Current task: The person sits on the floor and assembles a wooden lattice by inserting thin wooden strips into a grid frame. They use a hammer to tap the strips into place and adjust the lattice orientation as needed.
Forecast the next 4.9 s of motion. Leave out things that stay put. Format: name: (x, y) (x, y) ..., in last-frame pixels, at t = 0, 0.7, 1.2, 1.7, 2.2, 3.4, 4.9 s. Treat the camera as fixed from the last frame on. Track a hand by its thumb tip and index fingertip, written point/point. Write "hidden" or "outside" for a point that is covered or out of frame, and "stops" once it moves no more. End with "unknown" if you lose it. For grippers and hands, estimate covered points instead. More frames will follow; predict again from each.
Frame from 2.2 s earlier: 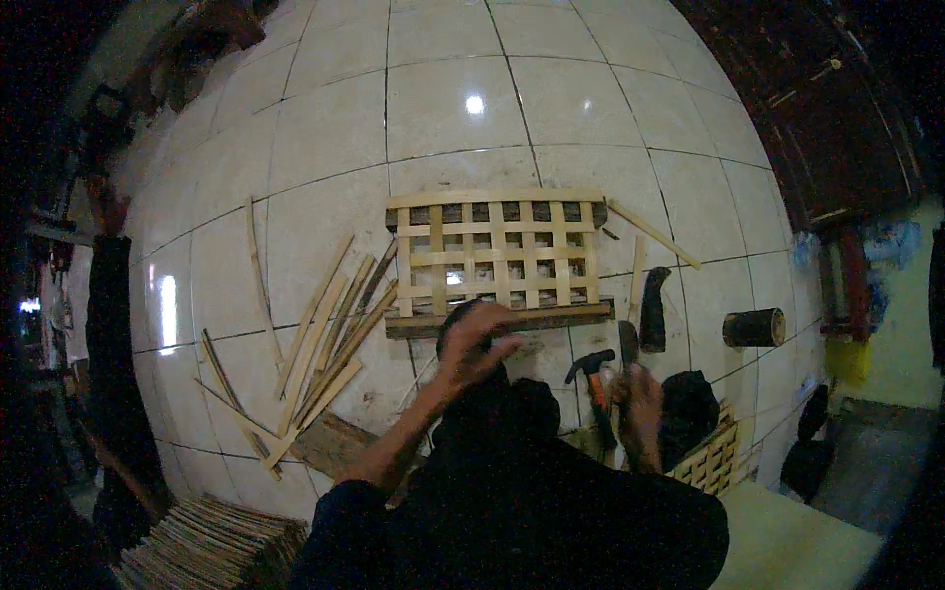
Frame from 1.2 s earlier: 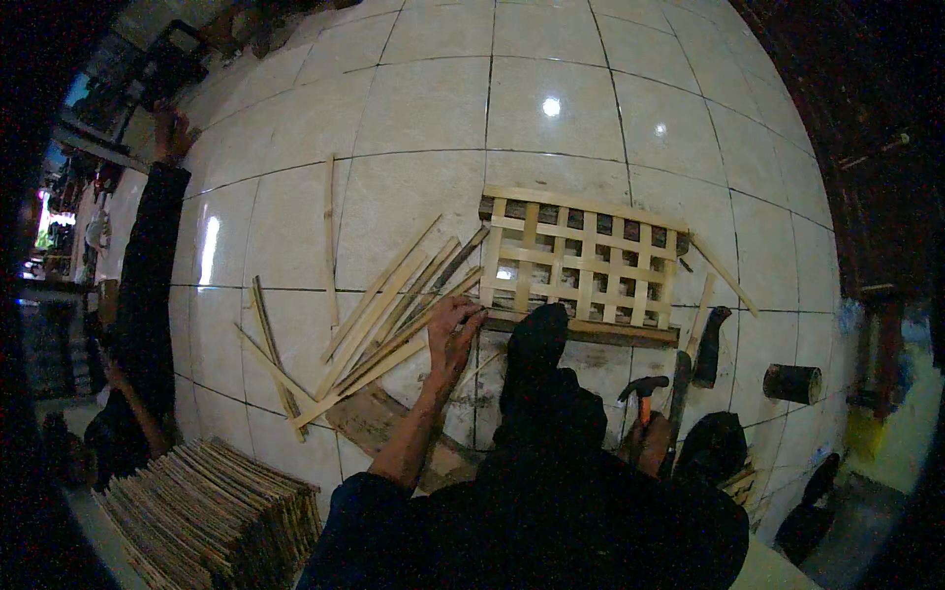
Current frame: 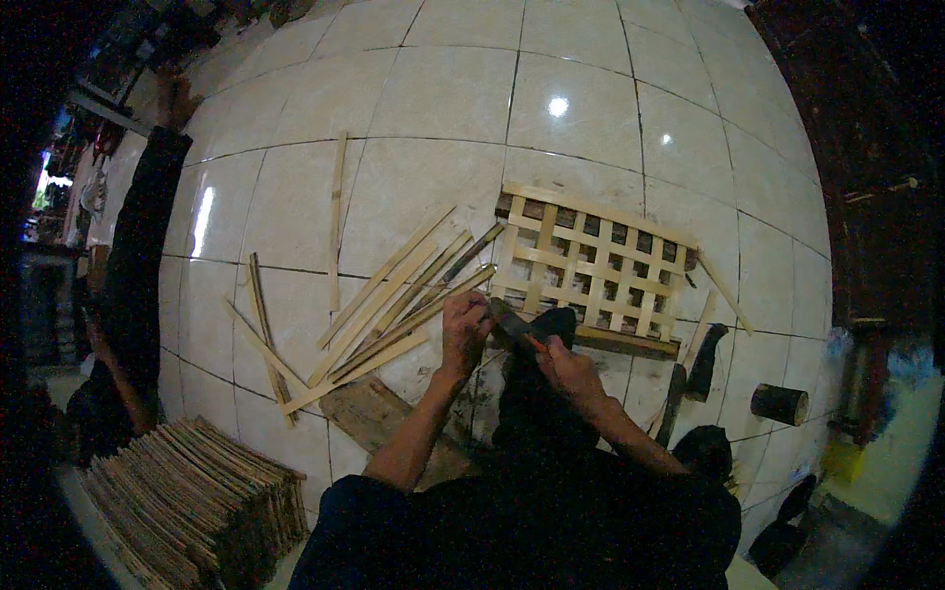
claw hammer with orange and black handle: (532, 341) (535, 328) (525, 334) (621, 368) (632, 431) (633, 440) (633, 440)
left hand: (492, 321)/(487, 314) (474, 304)/(475, 285) (477, 304)/(475, 284) (465, 301)/(466, 287) (520, 298)/(519, 275) (556, 325)/(568, 308) (585, 381)/(588, 371)
right hand: (534, 352)/(545, 346) (539, 349)/(544, 338) (538, 350)/(546, 340) (606, 385)/(614, 372) (648, 449)/(650, 447) (691, 454)/(700, 449) (590, 375)/(579, 381)

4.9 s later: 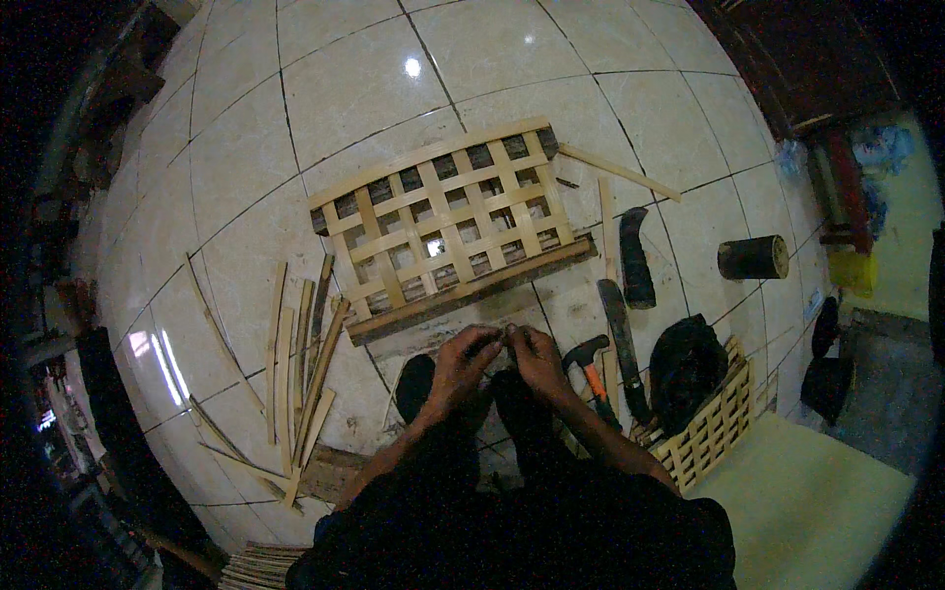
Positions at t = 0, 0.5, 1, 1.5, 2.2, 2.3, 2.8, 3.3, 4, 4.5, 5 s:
claw hammer with orange and black handle: (594, 378) (587, 370) (585, 378) (592, 362) (558, 314) (574, 329) (552, 349) (533, 361) (554, 276) (571, 321) (545, 281)
left hand: (497, 348)/(496, 336) (484, 320)/(484, 311) (490, 282)/(487, 273) (500, 280)/(499, 271) (489, 290)/(487, 274) (493, 288)/(498, 269) (484, 287)/(490, 274) stops
right hand: (513, 331)/(509, 340) (578, 360)/(586, 342) (589, 384)/(598, 367) (585, 376)/(586, 360) (551, 331)/(558, 319) (558, 344)/(563, 324) (544, 361)/(551, 344) (534, 367)/(537, 352) (545, 295)/(550, 294) (547, 333)/(547, 324) (537, 314)/(545, 285)

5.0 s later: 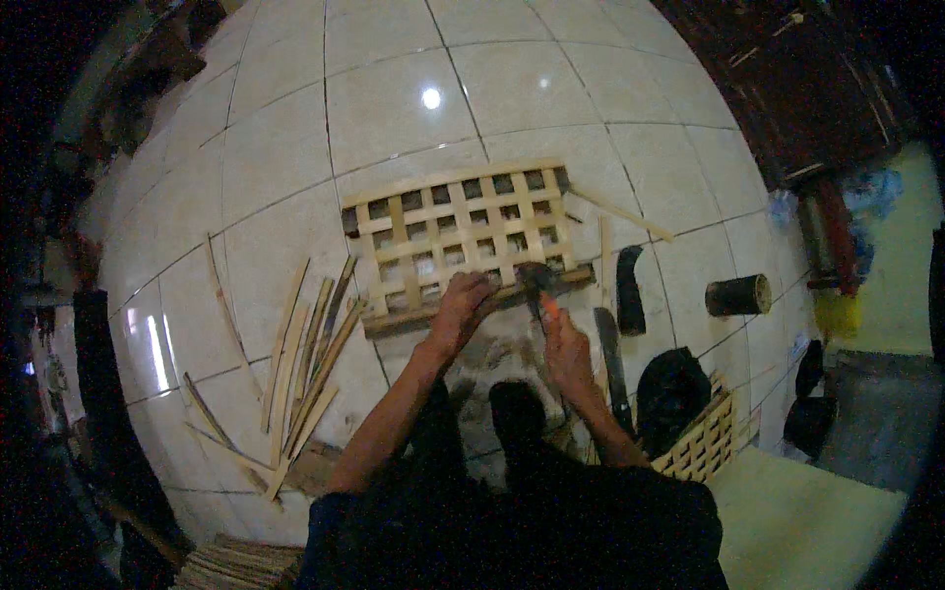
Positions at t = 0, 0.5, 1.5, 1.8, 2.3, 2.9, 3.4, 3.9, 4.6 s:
claw hammer with orange and black handle: (548, 302) (593, 362) (567, 362) (563, 366) (560, 365) (498, 337) (489, 334) (507, 337) (514, 340)
left hand: (488, 304)/(494, 289) (498, 365)/(498, 352) (439, 330)/(437, 321) (441, 309)/(436, 300) (443, 305)/(440, 296) (452, 310)/(447, 303) (452, 310)/(447, 303) (432, 308)/(426, 300) (434, 311)/(426, 306)
right hand: (539, 331)/(548, 307) (590, 373)/(584, 383) (566, 372)/(563, 381) (563, 376)/(559, 387) (559, 376)/(557, 384) (502, 350)/(506, 344) (488, 357)/(500, 330) (492, 355)/(501, 335) (495, 358)/(496, 339)

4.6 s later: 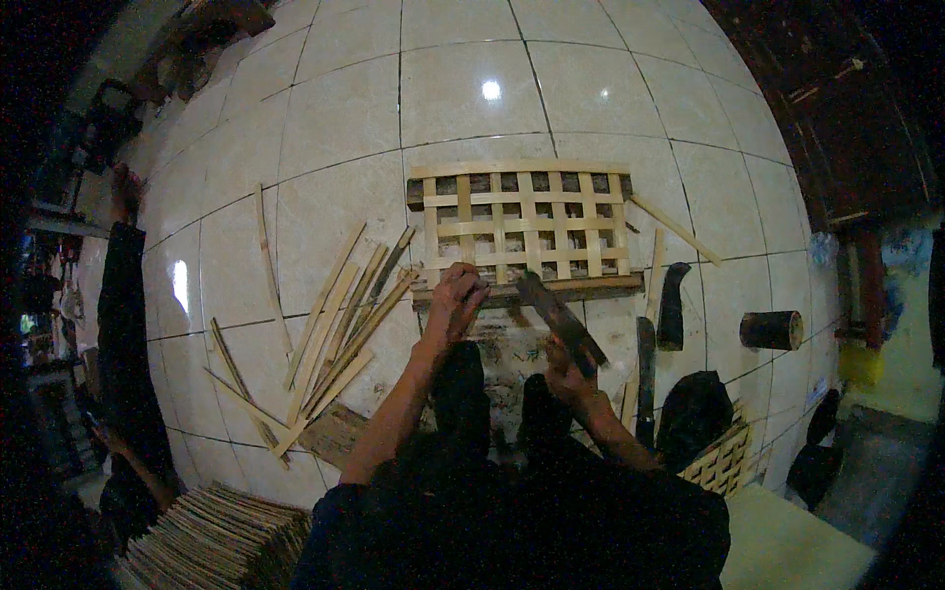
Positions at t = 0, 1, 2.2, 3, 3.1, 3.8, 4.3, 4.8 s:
claw hammer with orange and black handle: (561, 333) (593, 386) stops
long dark machete: (645, 381) (643, 380) (608, 353) (606, 352) (606, 353) (588, 357) (559, 355) (538, 345)
left hand: (486, 294)/(479, 287) (536, 297)/(539, 267) (550, 291)/(542, 268) (547, 292)/(543, 267) (549, 291)/(543, 267) (528, 296)/(533, 261) (496, 302)/(515, 269) (505, 309)/(512, 264)
right hand: (539, 349)/(542, 331) (630, 420)/(655, 410) (598, 407)/(614, 406) (596, 403)/(609, 405) (593, 404)/(603, 401) (583, 412)/(605, 406) (563, 411)/(572, 403) (547, 395)/(549, 386)

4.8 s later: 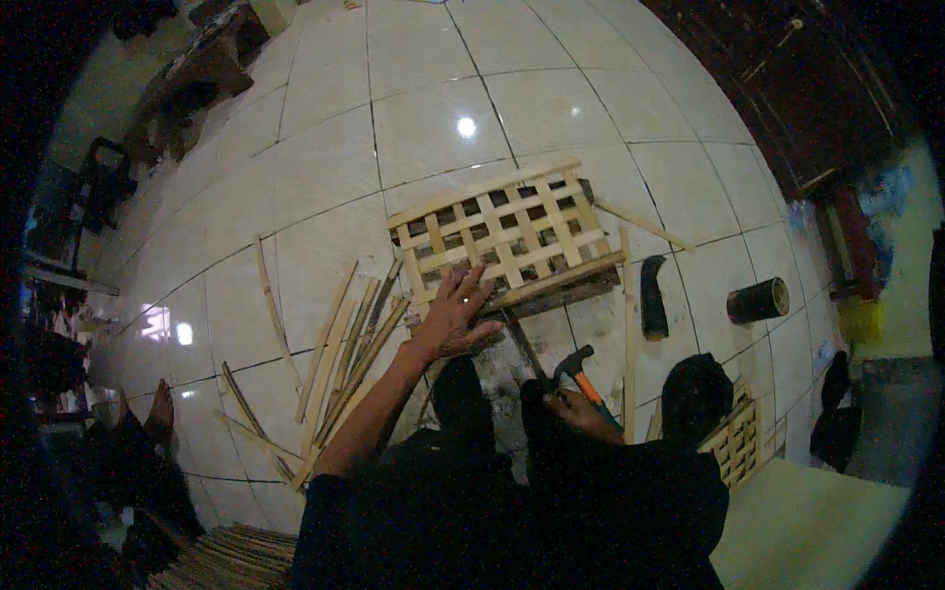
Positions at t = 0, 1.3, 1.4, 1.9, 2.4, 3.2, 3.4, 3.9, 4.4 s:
claw hammer with orange and black handle: (586, 386) (589, 385) (587, 388) (596, 396) (616, 229) (582, 193) (585, 200) (575, 208) (581, 227)
long dark machete: (527, 354) (635, 361) stops
woven bamboo lattice panel: (501, 240) (493, 249) (490, 253) (499, 264) (503, 266) (496, 256) (500, 256) (489, 258) (498, 260)
left hand: (491, 324)/(491, 283) (433, 194)/(425, 210) (432, 203)/(425, 216) (438, 216)/(442, 208) (461, 224)/(467, 207) (508, 244)/(498, 208) (511, 244)/(502, 210) (514, 241)/(501, 206) (491, 259)/(473, 225)
right hand: (545, 402)/(547, 394) (584, 414)/(598, 392) (587, 417)/(598, 396) (592, 416)/(597, 405) (611, 257)/(604, 260) (584, 204)/(582, 217) (585, 216)/(592, 221) (577, 221)/(585, 227) (576, 241)/(564, 245)

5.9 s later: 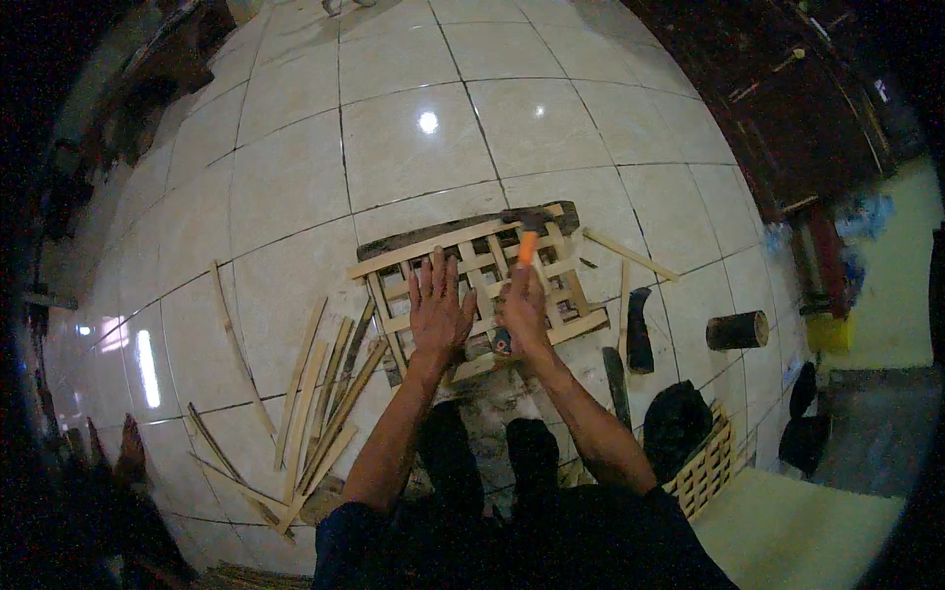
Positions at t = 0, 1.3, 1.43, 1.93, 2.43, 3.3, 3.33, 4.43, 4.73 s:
claw hammer with orange and black handle: (527, 249) (504, 256) (499, 255) (492, 257) (453, 254) (461, 257) (471, 256) (454, 238) (456, 262)
woven bamboo lattice panel: (480, 296) (487, 293) (482, 294) (481, 298) (481, 295) (522, 294) (522, 294) (522, 287) (516, 288)
left hand: (470, 292)/(451, 257) (466, 299)/(434, 262) (460, 306)/(429, 269) (458, 308)/(433, 270) (439, 305)/(411, 275) (439, 291)/(433, 307) (440, 290)/(434, 306) (439, 281)/(434, 299) (435, 282)/(433, 291)
right hand: (518, 260)/(509, 277) (497, 277)/(489, 282) (494, 273)/(484, 279) (466, 274)/(471, 270) (458, 277)/(466, 279) (452, 278)/(454, 285) (457, 276)/(459, 285) (455, 267)/(466, 260) (464, 284)/(475, 288)

